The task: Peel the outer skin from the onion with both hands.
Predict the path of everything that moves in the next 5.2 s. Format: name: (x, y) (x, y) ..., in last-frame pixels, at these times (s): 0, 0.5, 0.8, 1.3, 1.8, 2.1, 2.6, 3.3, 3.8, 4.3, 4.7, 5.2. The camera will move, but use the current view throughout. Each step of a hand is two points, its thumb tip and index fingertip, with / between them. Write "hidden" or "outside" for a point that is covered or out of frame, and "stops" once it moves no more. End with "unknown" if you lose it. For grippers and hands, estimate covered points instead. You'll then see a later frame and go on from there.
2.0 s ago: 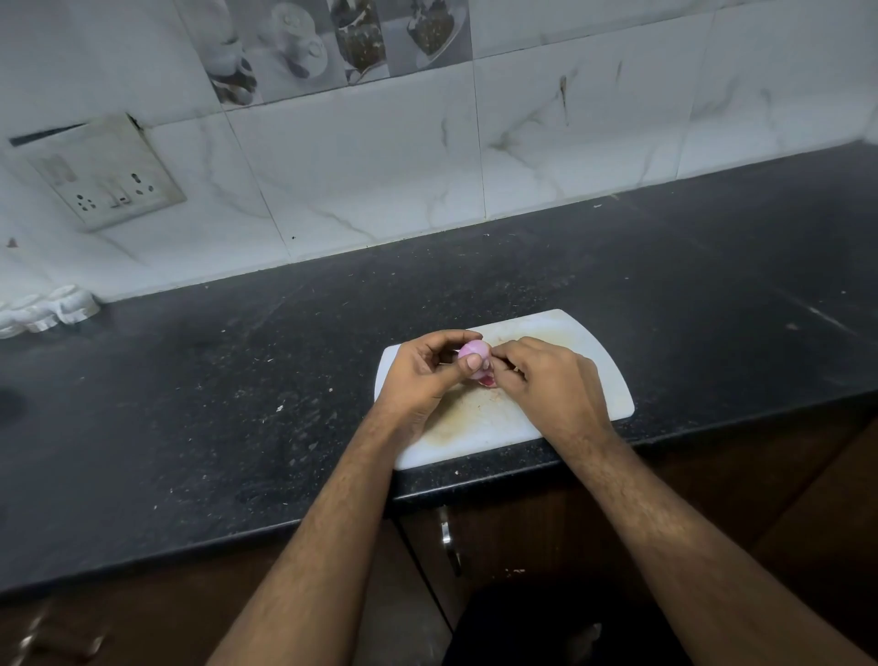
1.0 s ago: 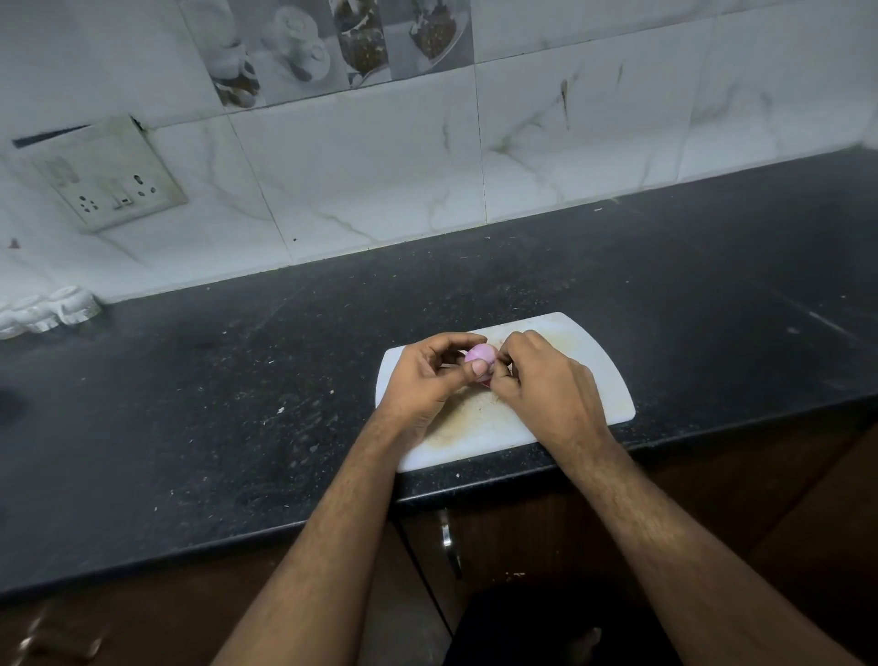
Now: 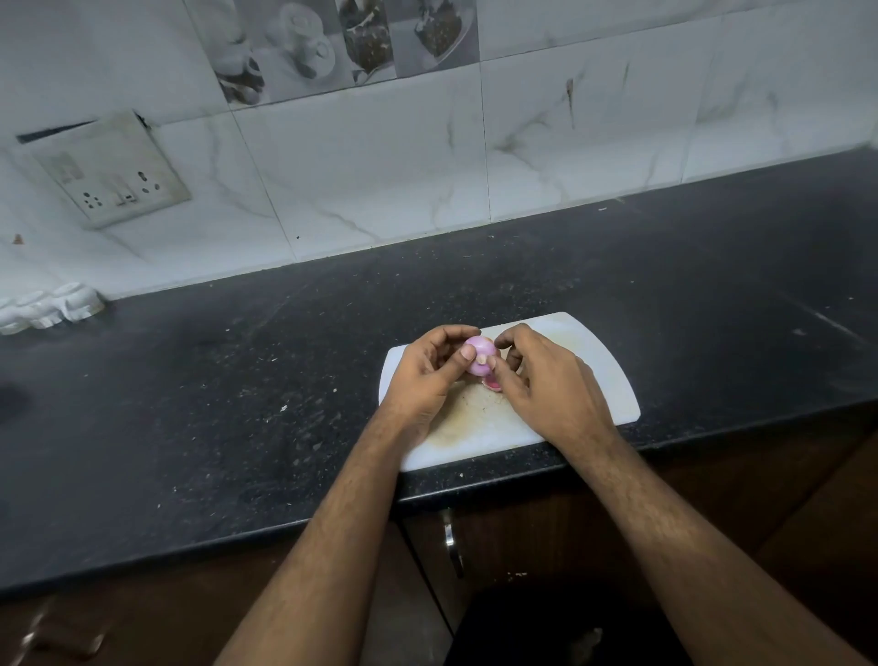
left hand: (474, 349)/(474, 336) (472, 352)/(478, 339) (466, 349)/(474, 335) (494, 385)/(483, 335) (486, 372)/(481, 333) (490, 377)/(479, 335) (479, 390)/(485, 340) (484, 371)/(475, 337) (476, 352)/(473, 337) (479, 364)/(472, 342) (483, 376)/(474, 346) (482, 380)/(477, 353)
right hand: (490, 355)/(501, 346) (494, 360)/(504, 349) (505, 349)/(512, 355) (503, 355)/(497, 350) (533, 343)/(523, 331) (511, 356)/(499, 339) (495, 362)/(493, 358) (512, 354)/(508, 353) (477, 368)/(487, 325) (486, 365)/(493, 357) (491, 362)/(502, 361) (489, 358)/(504, 359)

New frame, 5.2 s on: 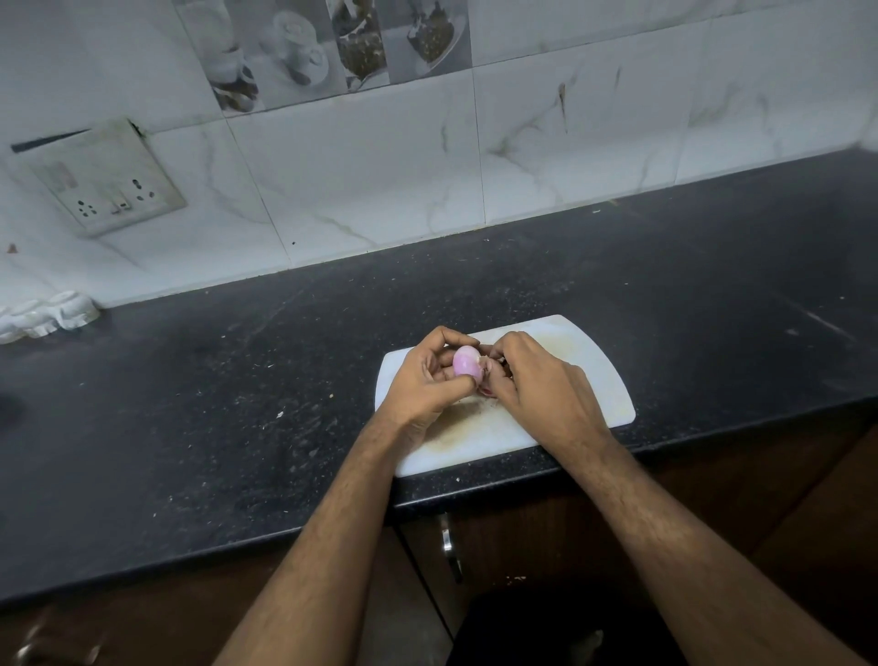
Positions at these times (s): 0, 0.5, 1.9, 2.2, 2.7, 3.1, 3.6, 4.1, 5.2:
left hand: (478, 384)/(473, 357) (466, 342)/(471, 339) (465, 347)/(483, 342) (467, 348)/(482, 343) (467, 349)/(481, 343) (469, 351)/(480, 345) (462, 354)/(481, 349) (463, 350)/(482, 347) (469, 351)/(479, 342)
right hand: (485, 362)/(500, 362) (502, 358)/(490, 339) (488, 365)/(487, 353) (487, 365)/(488, 356) (487, 365)/(490, 363) (488, 368)/(491, 365) (491, 365)/(498, 362) (481, 365)/(485, 349) (488, 355)/(505, 374)

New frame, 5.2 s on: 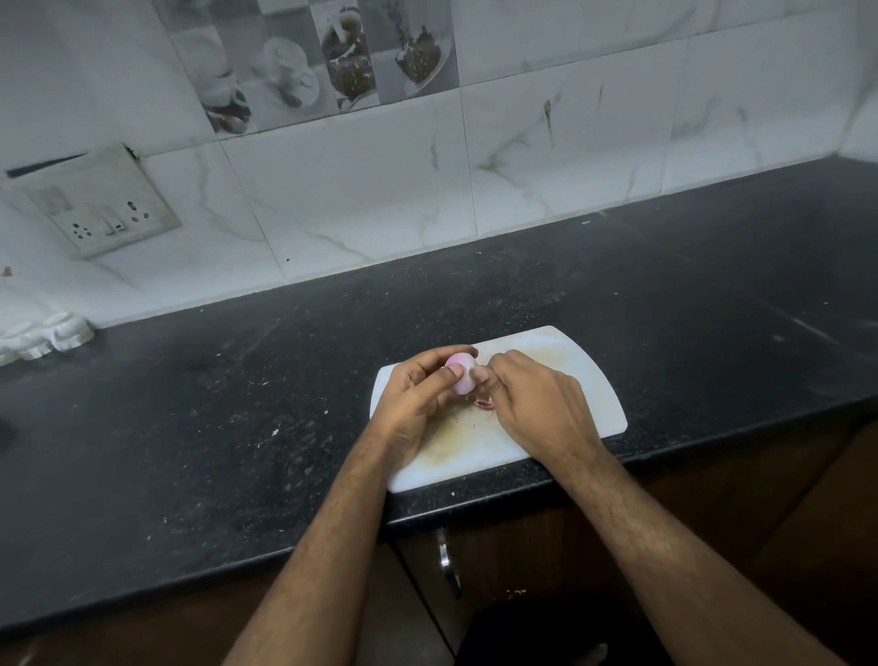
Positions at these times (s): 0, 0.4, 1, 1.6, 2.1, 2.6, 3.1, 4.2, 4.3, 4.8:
left hand: (461, 364)/(471, 355) (467, 374)/(477, 353) (472, 379)/(481, 357) (444, 354)/(471, 358) (460, 357)/(478, 362) (462, 366)/(484, 365) (443, 354)/(471, 361) (461, 364)/(484, 366) (461, 364)/(482, 367) (485, 407)/(465, 363)
right hand: (480, 368)/(498, 387) (482, 367)/(492, 372) (493, 371)/(493, 374) (486, 369)/(490, 380) (484, 369)/(489, 372) (488, 373)/(479, 371) (494, 382)/(487, 392) (498, 377)/(488, 379) (496, 380)/(487, 380) (494, 354)/(492, 347)

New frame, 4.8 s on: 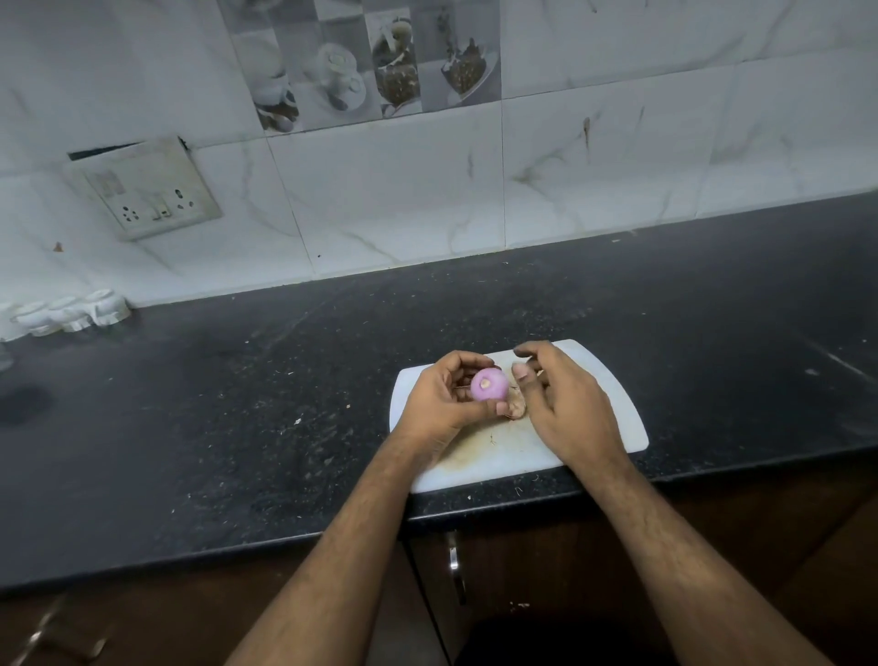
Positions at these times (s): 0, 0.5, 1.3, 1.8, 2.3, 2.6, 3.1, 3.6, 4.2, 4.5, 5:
small red onion: (490, 386) (501, 382) (502, 382) (503, 386) (502, 387) (494, 377) (501, 383) (501, 392) (507, 395) (492, 382) (501, 387)
left hand: (506, 415)/(489, 370) (504, 411)/(492, 365) (504, 405)/(497, 368) (501, 405)/(499, 372) (495, 402)/(498, 371) (488, 393)/(489, 365) (502, 390)/(500, 365) (520, 400)/(518, 374) (517, 402)/(497, 379) (505, 396)/(487, 360) (515, 401)/(499, 363)
right hand: (521, 363)/(518, 356) (523, 364)/(522, 374) (511, 379)/(515, 380) (520, 378)/(519, 379) (520, 383)/(514, 389) (519, 367)/(519, 383) (515, 377)/(515, 378) (522, 378)/(516, 383) (527, 382)/(519, 392) (526, 373)/(520, 393) (518, 376)/(520, 379)

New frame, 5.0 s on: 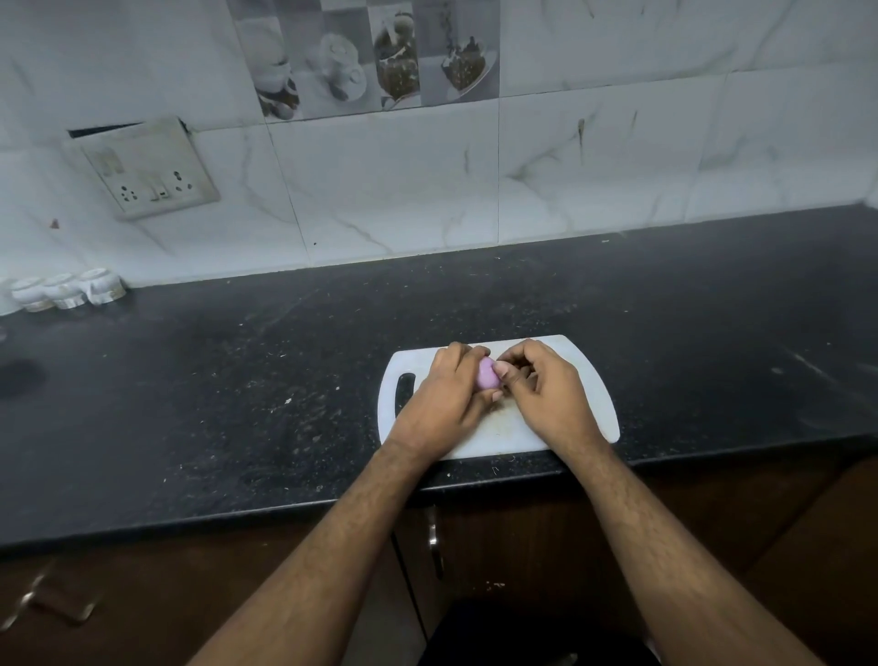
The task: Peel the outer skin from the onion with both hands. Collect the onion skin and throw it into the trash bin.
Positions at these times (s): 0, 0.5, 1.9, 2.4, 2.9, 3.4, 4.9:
small red onion: (484, 373) (490, 376) (493, 371) (490, 374) (489, 369) (496, 364) (547, 354)
onion skin scraps: (498, 398) hidden hidden hidden hidden hidden (460, 376)
left hand: (497, 387)/(484, 351) (499, 389)/(486, 361) (489, 382)/(486, 349) (489, 387)/(484, 353) (487, 376)/(482, 357) (478, 376)/(477, 335) (422, 327)/(435, 322)
right hand: (501, 363)/(502, 366) (507, 365)/(503, 376) (505, 353)/(497, 348) (493, 368)/(492, 352) (492, 382)/(487, 353) (488, 374)/(501, 345) (470, 351)/(491, 348)

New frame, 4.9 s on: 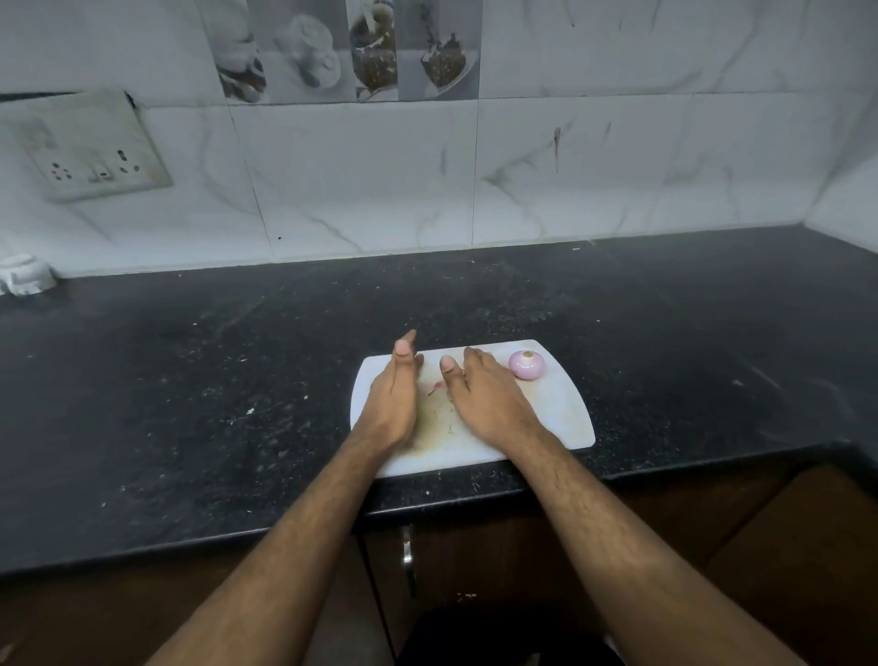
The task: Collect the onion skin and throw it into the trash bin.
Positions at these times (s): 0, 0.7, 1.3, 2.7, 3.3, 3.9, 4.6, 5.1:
onion skin scraps: (439, 387) (425, 393) (415, 396) (432, 407) (458, 411) (490, 396) (494, 389) (494, 388)
left hand: (400, 335)/(412, 329) (395, 336)/(413, 340) (387, 336)/(402, 334) (369, 326)/(413, 335) (439, 376)/(440, 381) (435, 473)/(432, 458) (436, 394)/(444, 404) (467, 406)/(458, 376)
right hand: (449, 360)/(468, 357) (434, 331)/(408, 357) (413, 369)/(402, 374) (431, 407)/(423, 411) (470, 418)/(450, 415) (495, 379)/(477, 374) (508, 390)/(473, 378) (505, 380)/(476, 379)

